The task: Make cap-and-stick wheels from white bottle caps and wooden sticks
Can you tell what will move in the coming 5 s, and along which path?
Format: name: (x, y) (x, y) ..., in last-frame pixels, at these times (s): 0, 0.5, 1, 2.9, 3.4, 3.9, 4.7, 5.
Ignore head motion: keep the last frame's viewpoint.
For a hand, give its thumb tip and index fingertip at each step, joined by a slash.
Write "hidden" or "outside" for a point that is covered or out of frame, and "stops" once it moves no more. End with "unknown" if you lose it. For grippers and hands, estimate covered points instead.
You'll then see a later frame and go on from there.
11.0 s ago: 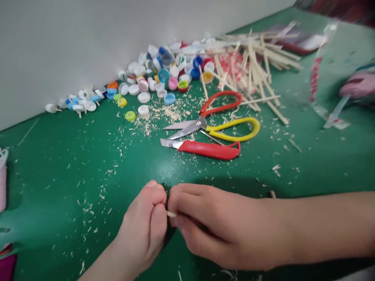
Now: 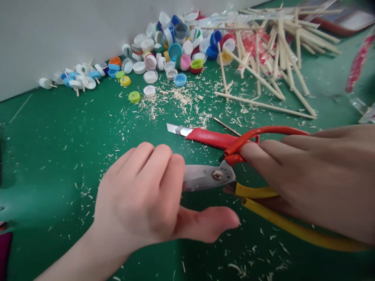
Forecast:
white bottle cap with wooden stick axle: hidden hidden hidden (179, 177) (179, 177) (187, 166) (199, 183) (196, 182)
red and yellow handled scissors: hidden hidden (221, 182) (230, 165) (234, 143) (239, 117) (241, 121) (241, 121)
red utility knife: (211, 138) (211, 138) (211, 138) (211, 138) (217, 135) (222, 133) (215, 130) (214, 133)
left hand: (231, 209)/(174, 187) (240, 220)/(177, 187) (235, 212)/(178, 189) (180, 184)/(168, 170) (188, 178)/(177, 157) (177, 166)/(191, 163) (196, 184)/(199, 180) (188, 178)/(194, 178)

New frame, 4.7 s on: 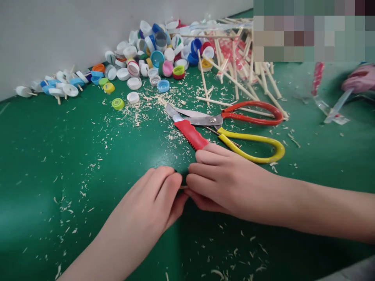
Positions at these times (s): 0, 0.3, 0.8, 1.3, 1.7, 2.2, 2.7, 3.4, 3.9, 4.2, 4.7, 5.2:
white bottle cap with wooden stick axle: (181, 188) (179, 186) (179, 184) (163, 169) (166, 165) (204, 153) (282, 115) (352, 109) (321, 114) stops
red utility knife: (193, 135) (192, 138) (193, 140) (185, 137) stops
pink hot glue gun: (360, 80) (360, 80) (360, 80) (360, 80) (360, 80) (360, 80) (360, 80) (345, 88) outside outside outside outside
left hand: (176, 190)/(179, 185) (169, 184)/(176, 183) (163, 181)/(169, 184) (155, 166)/(164, 167) (161, 150)/(164, 161) (202, 157)/(205, 159) (292, 122)/(270, 105) outside/(344, 106) (338, 119)/(317, 110) (337, 119)/(314, 110) (326, 121)/(315, 112) (324, 120)/(314, 112)
right hand: (186, 189)/(198, 190) (181, 189)/(194, 192) (179, 188)/(194, 192) (192, 167)/(183, 156) (187, 183)/(188, 163) (226, 146)/(218, 149) (343, 92)/(309, 110) outside outside outside outside outside

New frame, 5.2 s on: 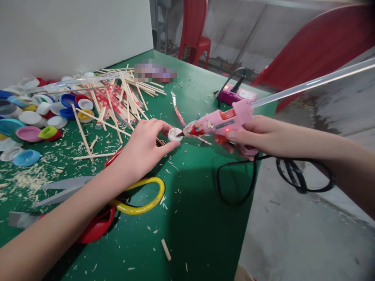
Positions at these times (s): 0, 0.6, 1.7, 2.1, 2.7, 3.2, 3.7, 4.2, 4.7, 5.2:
pink hot glue gun: (224, 121) (222, 123) (223, 124) (223, 123) (226, 121) (230, 116) (228, 113) (228, 115) (227, 118) (225, 119)
right hand: (221, 132)/(230, 152) (215, 131)/(232, 149) (214, 132)/(237, 156) (214, 133)/(239, 156) (218, 128)/(242, 155) (222, 125)/(242, 150) (220, 120)/(235, 148) (218, 122)/(241, 151) (218, 126)/(232, 149) (214, 131)/(239, 154)

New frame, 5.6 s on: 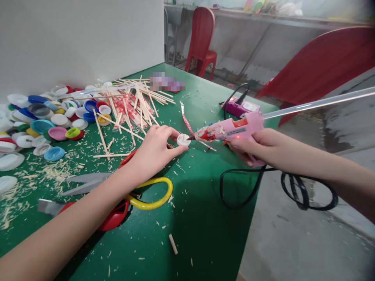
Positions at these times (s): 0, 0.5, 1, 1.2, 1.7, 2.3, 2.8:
right hand: (227, 137)/(249, 160) (225, 140)/(233, 156) (225, 138)/(233, 154) (224, 139)/(234, 154) (222, 138)/(230, 153) (224, 134)/(246, 157) (226, 138)/(243, 158)

